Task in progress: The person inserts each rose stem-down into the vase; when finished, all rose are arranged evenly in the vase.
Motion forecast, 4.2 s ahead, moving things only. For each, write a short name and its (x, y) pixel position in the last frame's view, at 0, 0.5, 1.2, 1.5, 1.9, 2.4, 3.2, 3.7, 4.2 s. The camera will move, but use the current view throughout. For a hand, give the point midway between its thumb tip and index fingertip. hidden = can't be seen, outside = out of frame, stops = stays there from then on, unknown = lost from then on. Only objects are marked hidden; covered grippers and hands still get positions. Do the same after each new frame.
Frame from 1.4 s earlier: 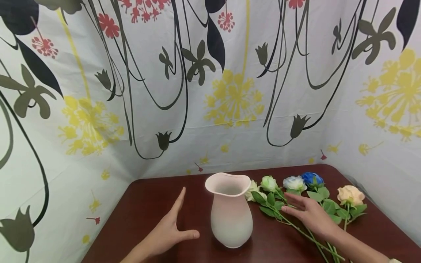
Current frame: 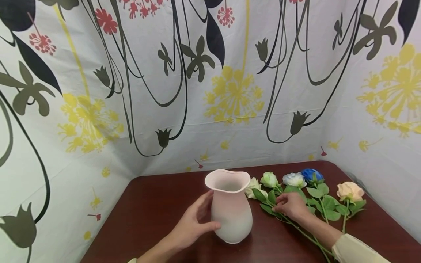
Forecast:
cream white rose: (271, 205) (272, 206) (272, 192) (274, 181) (283, 161) (305, 135) (294, 122) (264, 134) (248, 151)
right hand: (278, 206) (279, 208) (277, 192) (282, 179) (288, 160) (313, 135) (300, 122) (267, 137) (251, 154)

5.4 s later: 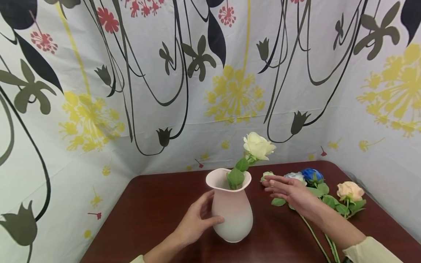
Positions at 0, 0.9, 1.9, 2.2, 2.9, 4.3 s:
right hand: (271, 178) (298, 187) (290, 200) (290, 200) (288, 192) unknown

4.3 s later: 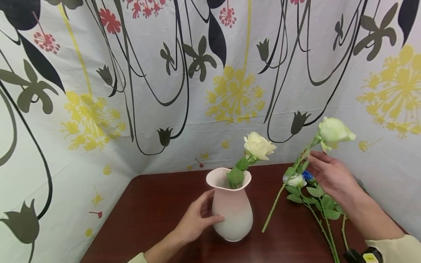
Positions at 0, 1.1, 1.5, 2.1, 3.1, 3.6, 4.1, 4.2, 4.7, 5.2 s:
light green rose: hidden (317, 136) (296, 145) (267, 157) (250, 172) stops

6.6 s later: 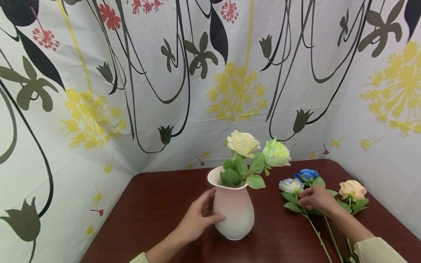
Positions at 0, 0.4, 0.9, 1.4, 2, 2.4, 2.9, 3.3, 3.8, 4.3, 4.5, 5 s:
pale blue rose: (303, 209) (303, 210) (301, 204) (302, 197) (298, 176) (307, 161) (341, 144) (330, 144) (316, 145) (277, 156) (264, 161) (248, 169)
right hand: (303, 200) (306, 209) (304, 201) (308, 187) (305, 170) (318, 154) (355, 136) unknown

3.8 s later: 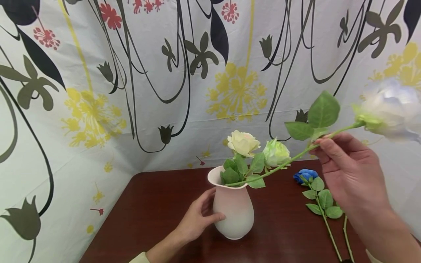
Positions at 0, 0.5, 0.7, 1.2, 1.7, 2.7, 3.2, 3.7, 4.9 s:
pale blue rose: (316, 145) (277, 156) (264, 161) (248, 169) (242, 172) (242, 176) stops
right hand: (331, 140) (288, 151) (276, 156) (255, 164) (246, 169) (255, 180) (288, 175) (320, 171) (318, 196)

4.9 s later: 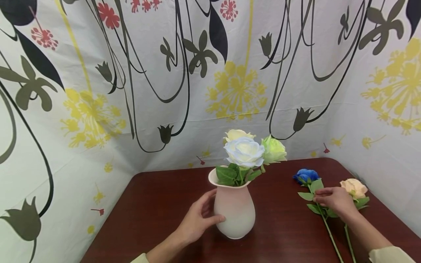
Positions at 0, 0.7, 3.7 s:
dark blue rose: (316, 199) (314, 199) (319, 167)
right hand: (319, 196) (317, 198) (329, 160)

